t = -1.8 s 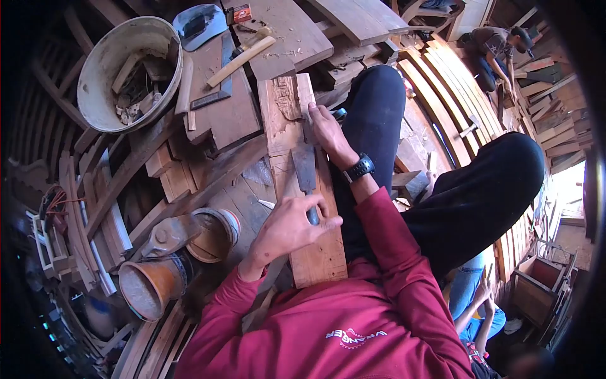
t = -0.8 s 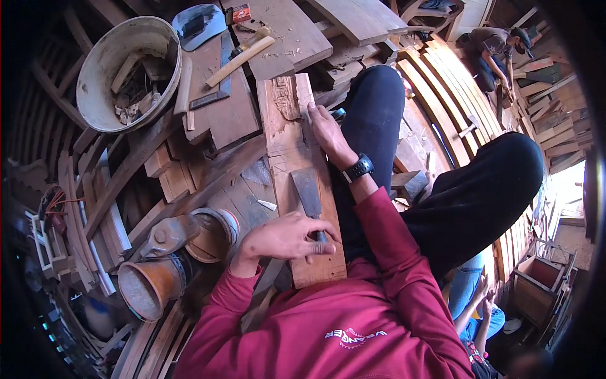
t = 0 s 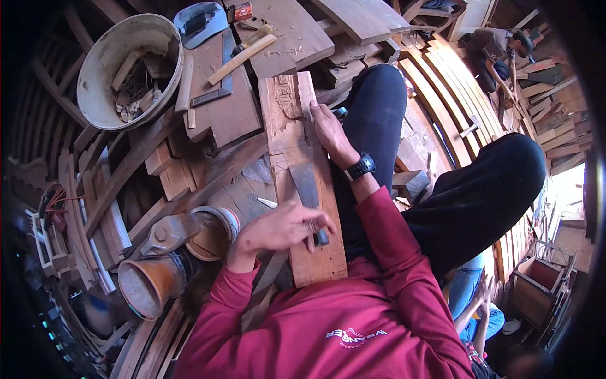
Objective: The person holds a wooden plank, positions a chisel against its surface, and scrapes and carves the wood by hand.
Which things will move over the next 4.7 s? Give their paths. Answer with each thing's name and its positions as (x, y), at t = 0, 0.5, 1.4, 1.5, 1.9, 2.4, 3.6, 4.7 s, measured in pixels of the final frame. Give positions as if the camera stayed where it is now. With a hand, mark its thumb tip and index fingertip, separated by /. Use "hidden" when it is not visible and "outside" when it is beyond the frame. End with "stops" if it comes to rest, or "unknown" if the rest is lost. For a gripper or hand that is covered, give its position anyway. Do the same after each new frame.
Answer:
left hand: (331, 226)/(327, 239) (334, 222)/(330, 237) (339, 241)/(329, 246) (336, 224)/(328, 232) (334, 228)/(327, 233) (336, 231)/(325, 238) (330, 229)/(322, 237) (331, 226)/(323, 232)

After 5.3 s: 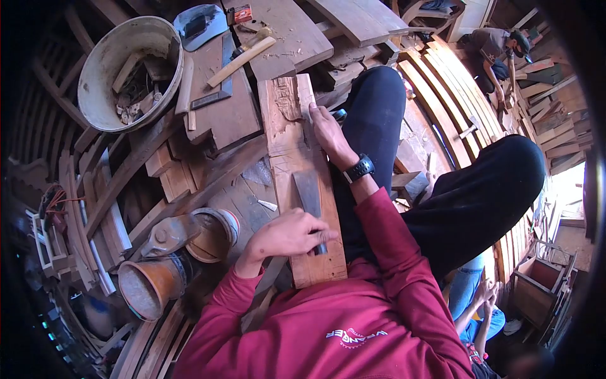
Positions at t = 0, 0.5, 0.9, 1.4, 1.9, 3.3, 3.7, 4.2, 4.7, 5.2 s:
wide-bladed metal scraper (chisel) with dark handle: (312, 209) (311, 205) (311, 199) (308, 195) (311, 217) (309, 198) (311, 201) (310, 207) (308, 204) (306, 197)
left hand: (337, 234)/(322, 238) (331, 223)/(324, 233) (332, 216)/(327, 225) (333, 219)/(326, 227) (331, 237)/(321, 244) (329, 218)/(321, 227) (330, 220)/(324, 228) (328, 221)/(322, 231) (327, 221)/(323, 229) (323, 211)/(318, 218)

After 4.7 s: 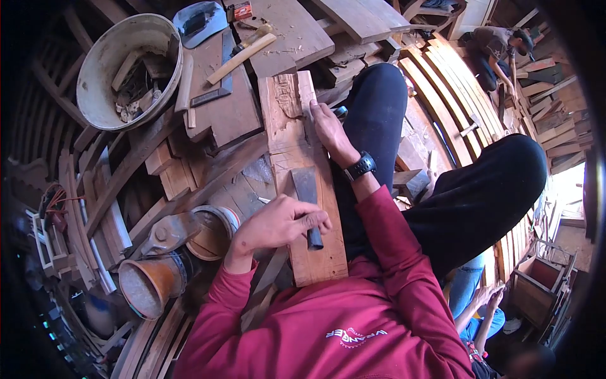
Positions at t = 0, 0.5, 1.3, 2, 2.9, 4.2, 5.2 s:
left hand: (328, 220)/(324, 228) (324, 209)/(319, 216) (322, 206)/(316, 214) (325, 211)/(321, 219) (319, 212)/(315, 216) (324, 226)/(319, 230) (320, 207)/(315, 212)

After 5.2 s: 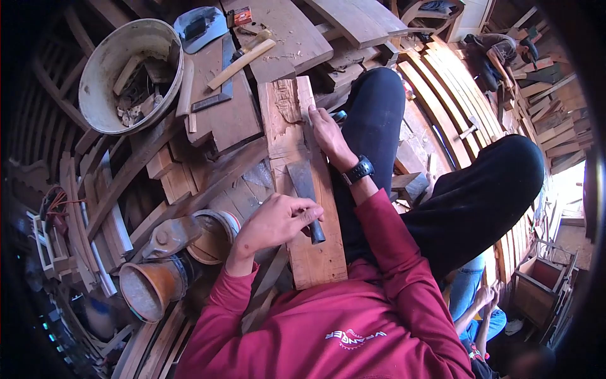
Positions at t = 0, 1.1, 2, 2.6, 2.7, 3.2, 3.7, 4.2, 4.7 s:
wide-bladed metal scraper (chisel) with dark handle: (308, 198) (311, 202) (311, 198) (319, 221) (318, 205) (311, 194) (311, 204) (315, 218) (313, 198)
left hand: (320, 210)/(314, 215) (326, 224)/(322, 229) (323, 214)/(318, 217) (331, 237)/(327, 241) (330, 221)/(328, 229) (322, 207)/(317, 212) (323, 221)/(318, 226) (327, 235)/(321, 237) (322, 209)/(321, 217)

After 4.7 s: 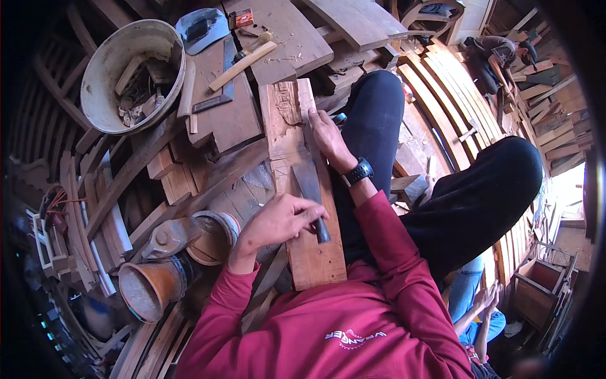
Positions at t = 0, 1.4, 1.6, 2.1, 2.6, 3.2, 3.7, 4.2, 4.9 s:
wide-bladed metal scraper (chisel) with dark handle: (312, 199) (315, 212) (314, 201) (309, 189) (312, 206) (301, 178) (310, 186) (316, 211) (303, 191)
left hand: (322, 210)/(321, 218) (329, 227)/(323, 232) (327, 213)/(326, 219) (326, 209)/(319, 206) (323, 228)/(318, 223) (308, 198)/(321, 200) (315, 206)/(330, 211) (317, 232)/(338, 229) (317, 202)/(332, 200)

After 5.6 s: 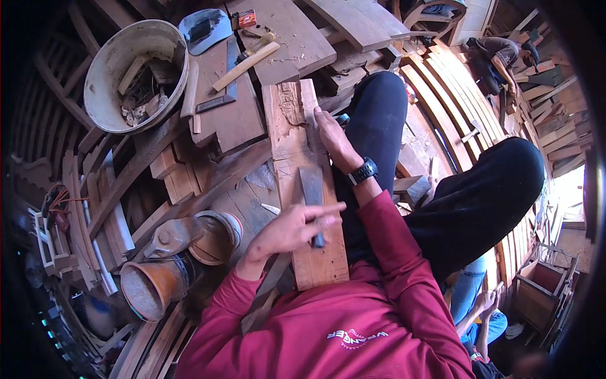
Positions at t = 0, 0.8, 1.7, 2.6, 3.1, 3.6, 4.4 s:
wide-bladed metal scraper (chisel) with dark handle: (314, 202) (307, 199) (308, 194) (310, 197) (317, 218) (314, 202) (313, 199)
left hand: (334, 219)/(342, 205) (328, 219)/(337, 206) (325, 212)/(338, 207) (331, 219)/(343, 198) (335, 242)/(349, 225) (331, 223)/(345, 211) (332, 217)/(344, 204)

